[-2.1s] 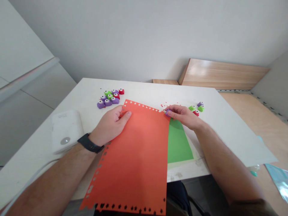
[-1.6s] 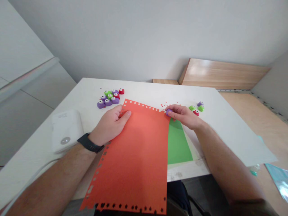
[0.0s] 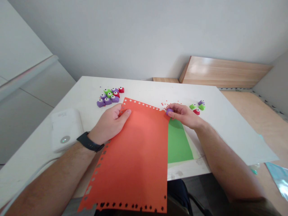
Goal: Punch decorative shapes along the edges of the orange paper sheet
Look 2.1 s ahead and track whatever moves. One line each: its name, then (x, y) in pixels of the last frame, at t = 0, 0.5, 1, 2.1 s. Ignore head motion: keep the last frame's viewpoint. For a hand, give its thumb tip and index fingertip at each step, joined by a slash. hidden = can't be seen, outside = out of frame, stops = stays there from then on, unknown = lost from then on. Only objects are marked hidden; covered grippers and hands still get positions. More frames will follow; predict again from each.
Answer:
right hand: (168, 114)/(165, 111) (168, 114)/(166, 111) (167, 114)/(166, 112) (172, 104)/(169, 104)

